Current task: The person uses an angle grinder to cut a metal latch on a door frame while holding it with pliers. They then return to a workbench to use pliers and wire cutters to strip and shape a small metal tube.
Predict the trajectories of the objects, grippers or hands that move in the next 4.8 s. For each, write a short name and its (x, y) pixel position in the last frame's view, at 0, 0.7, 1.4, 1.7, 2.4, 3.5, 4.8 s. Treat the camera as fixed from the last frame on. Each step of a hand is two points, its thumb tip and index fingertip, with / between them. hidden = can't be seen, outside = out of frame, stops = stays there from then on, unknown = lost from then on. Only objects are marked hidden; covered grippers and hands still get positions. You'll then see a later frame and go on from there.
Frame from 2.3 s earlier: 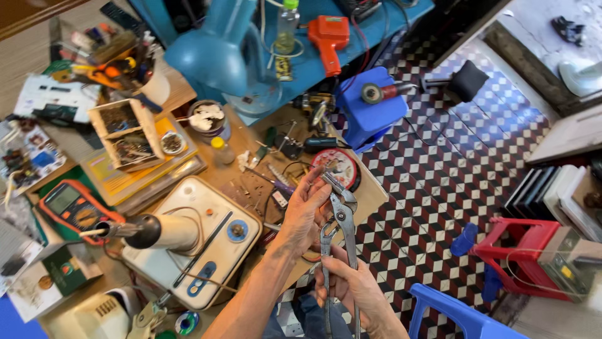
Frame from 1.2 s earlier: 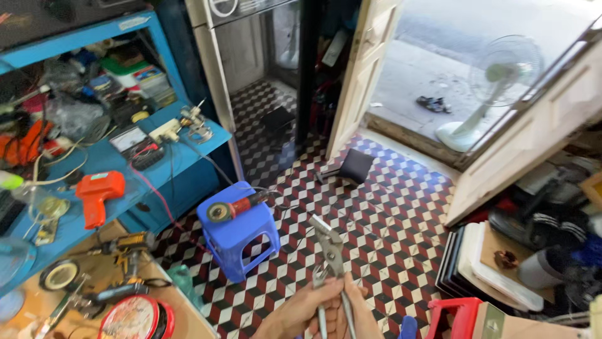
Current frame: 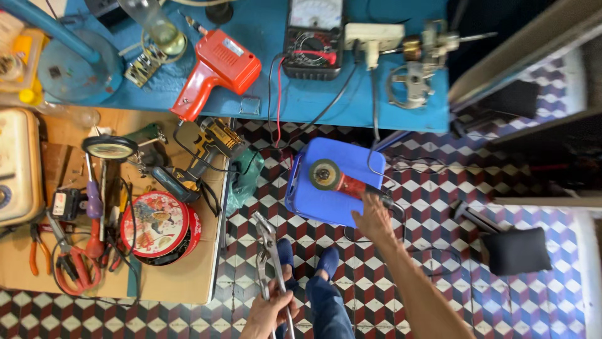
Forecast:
metal tongue-and-groove pliers: (271, 259) (298, 250) outside outside outside outside outside
red and black angle grinder: (352, 186) (374, 258) outside outside outside outside outside
small metal tube: (262, 220) (291, 216) outside outside outside outside outside
left hand: (290, 293)/(288, 277) (331, 279)/(328, 271) outside outside outside outside outside
right hand: (352, 213)/(362, 194) (363, 266)/(366, 257) outside outside outside outside outside

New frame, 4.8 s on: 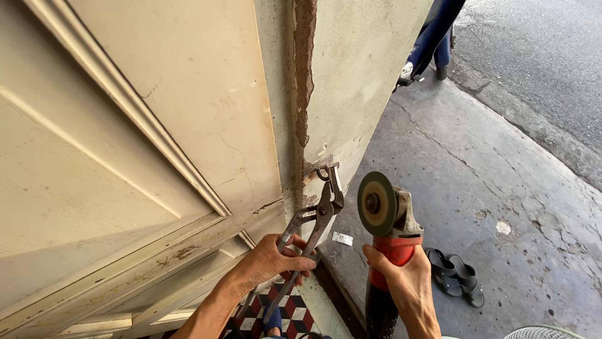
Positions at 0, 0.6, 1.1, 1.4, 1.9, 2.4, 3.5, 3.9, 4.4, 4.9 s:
metal tongue-and-groove pliers: (318, 224) (334, 245) (365, 261) (353, 255) (320, 225) (323, 223) (325, 223) (324, 222) (321, 223) (334, 249)
red and black angle grinder: (390, 254) (397, 267) (415, 283) (404, 276) (393, 254) (391, 247) (384, 240) (386, 239) (388, 241) (422, 271)
small metal tube: (335, 179) (348, 203) (388, 224) (377, 222) (345, 186) (344, 185) (347, 187) (344, 187) (343, 186) (363, 233)
left hand: (310, 263)/(308, 255) (328, 290)/(323, 257) (351, 295)/(341, 244) (340, 288)/(329, 232) (304, 258)/(289, 210) (309, 256)/(287, 223) (311, 256)/(290, 221) (310, 256)/(289, 223) (308, 253)/(287, 227) (317, 252)/(301, 242)
right hand: (368, 250)/(381, 246) (399, 257)/(382, 238) (421, 272)/(394, 253) (405, 269)/(394, 245) (377, 245)/(386, 236) (371, 239)/(381, 233) (361, 234)/(376, 227) (362, 235)/(377, 227) (368, 237)/(380, 230) (409, 259)/(414, 253)

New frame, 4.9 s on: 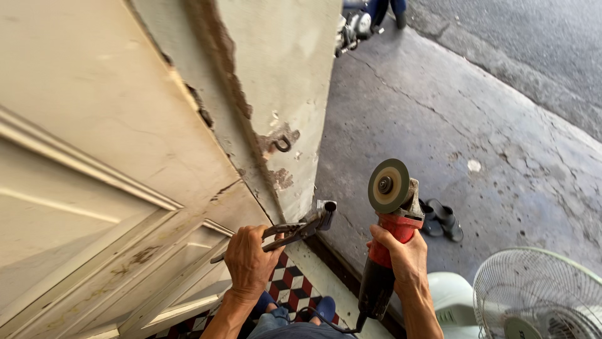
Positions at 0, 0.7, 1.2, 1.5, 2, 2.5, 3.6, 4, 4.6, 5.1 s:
metal tongue-and-groove pliers: (301, 231) (277, 214) (273, 206) (274, 207) (278, 206) (280, 208) (282, 211) stops
red and black angle grinder: (390, 240) (369, 230) (337, 213) (333, 211) (334, 209) stops
small metal tube: (328, 211) (292, 171) (288, 165) (290, 167) (295, 167) (296, 168) (299, 171) stops
left hand: (285, 236)/(265, 229) (271, 247)/(248, 206) (270, 241)/(245, 201) (267, 244)/(246, 202) (270, 242)/(250, 201) (272, 242)/(252, 203) (273, 245)/(254, 204) (274, 244)/(256, 204) stops
right hand: (376, 230)/(383, 223) (355, 227)/(363, 218) (314, 213)/(328, 207) (311, 211)/(327, 202) (312, 210)/(326, 202) (313, 212)/(330, 202) (316, 214)/(336, 201) (314, 209)/(338, 193) (314, 213)/(336, 199) (314, 211)/(333, 201)

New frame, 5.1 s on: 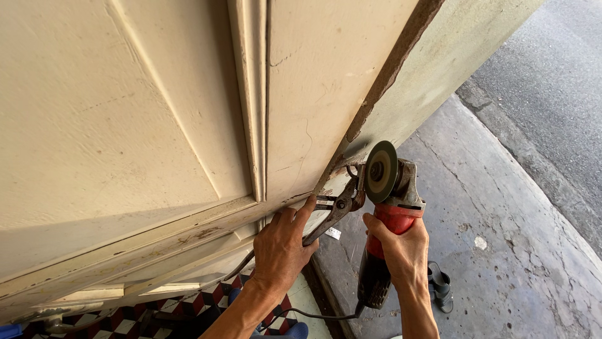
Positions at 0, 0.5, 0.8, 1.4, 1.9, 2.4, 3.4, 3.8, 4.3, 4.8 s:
red and black angle grinder: (390, 223) (390, 223) (390, 225) (390, 228) (394, 224) (392, 229) (388, 232) (388, 232) (390, 232) (404, 238)
right hand: (368, 219)/(383, 213) (368, 218)/(382, 212) (367, 220)/(382, 217) (368, 223)/(387, 214) (371, 221)/(386, 216) (370, 226)/(386, 221) (365, 226)/(384, 218) (368, 226)/(383, 218) (370, 226)/(385, 217) (383, 231)/(401, 226)

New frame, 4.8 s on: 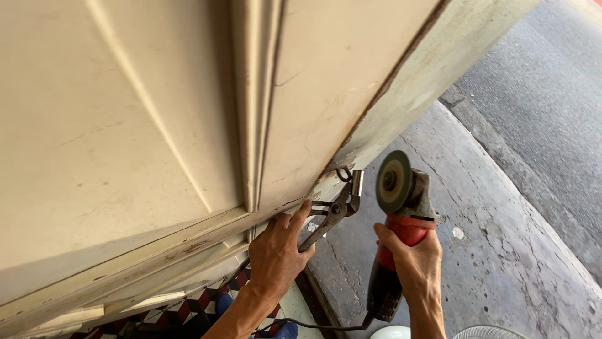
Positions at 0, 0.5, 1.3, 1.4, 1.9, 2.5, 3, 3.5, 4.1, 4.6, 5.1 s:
metal tongue-and-groove pliers: (330, 218) (333, 216) (337, 216) (338, 215) (338, 214) (335, 211) stops
red and black angle grinder: (400, 234) (393, 233) (392, 231) (392, 231) (393, 226) (389, 220) (391, 220) stops
small metal tube: (357, 183) (358, 180) (361, 181) (361, 180) (362, 178) (358, 174) stops
left hand: (315, 248)/(307, 203) (318, 247)/(310, 203) (322, 247)/(314, 203) (322, 247)/(315, 202) (325, 246)/(316, 202) (323, 243)/(313, 200) stops
right hand: (379, 228)/(396, 221) (372, 228)/(386, 222) (371, 227)/(387, 218) (370, 227)/(387, 218) (370, 222)/(386, 215) (367, 218)/(384, 209) (370, 216)/(385, 207) (367, 215)/(383, 207) (367, 212)/(385, 200) stops

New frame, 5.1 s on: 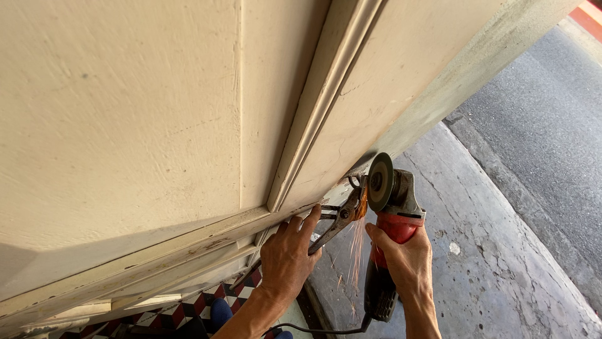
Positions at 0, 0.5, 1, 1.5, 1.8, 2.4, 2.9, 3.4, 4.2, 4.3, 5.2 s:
metal tongue-and-groove pliers: (339, 221) (338, 221) (337, 221) (337, 219) (336, 219) (336, 220) (333, 221) (332, 220) (331, 217) (327, 215) (324, 211)
small metal tube: (363, 187) (362, 188) (363, 188) (364, 187) (362, 186) (361, 186) (358, 188) (357, 186) (359, 184) (353, 183) (350, 177)
left hand: (322, 253)/(317, 208) (322, 252)/(316, 208) (321, 250)/(315, 206) (321, 249)/(316, 204) (322, 247)/(315, 204) (321, 248)/(314, 205) (318, 250)/(311, 207) (317, 249)/(311, 204) (315, 242)/(309, 201) (313, 239)/(307, 200) (313, 237)/(302, 199)

